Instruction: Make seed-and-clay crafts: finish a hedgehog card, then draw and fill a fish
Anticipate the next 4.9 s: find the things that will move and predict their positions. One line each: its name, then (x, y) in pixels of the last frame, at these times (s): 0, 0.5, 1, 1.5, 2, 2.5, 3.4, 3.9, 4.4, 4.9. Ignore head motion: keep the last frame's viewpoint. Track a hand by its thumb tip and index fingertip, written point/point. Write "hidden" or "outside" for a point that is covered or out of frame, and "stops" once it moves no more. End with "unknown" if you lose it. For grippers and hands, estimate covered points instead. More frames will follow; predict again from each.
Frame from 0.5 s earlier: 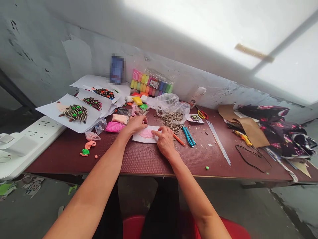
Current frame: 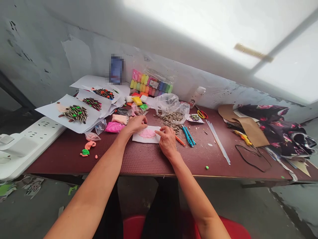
right hand: (161, 134)/(153, 131) (159, 136)/(152, 134) (157, 137)/(148, 137) (155, 138)/(147, 133) (151, 140)/(145, 136) (150, 138)/(146, 134) (151, 139)/(146, 136) (152, 139)/(148, 137) (152, 140)/(149, 138) (157, 137)/(152, 133)

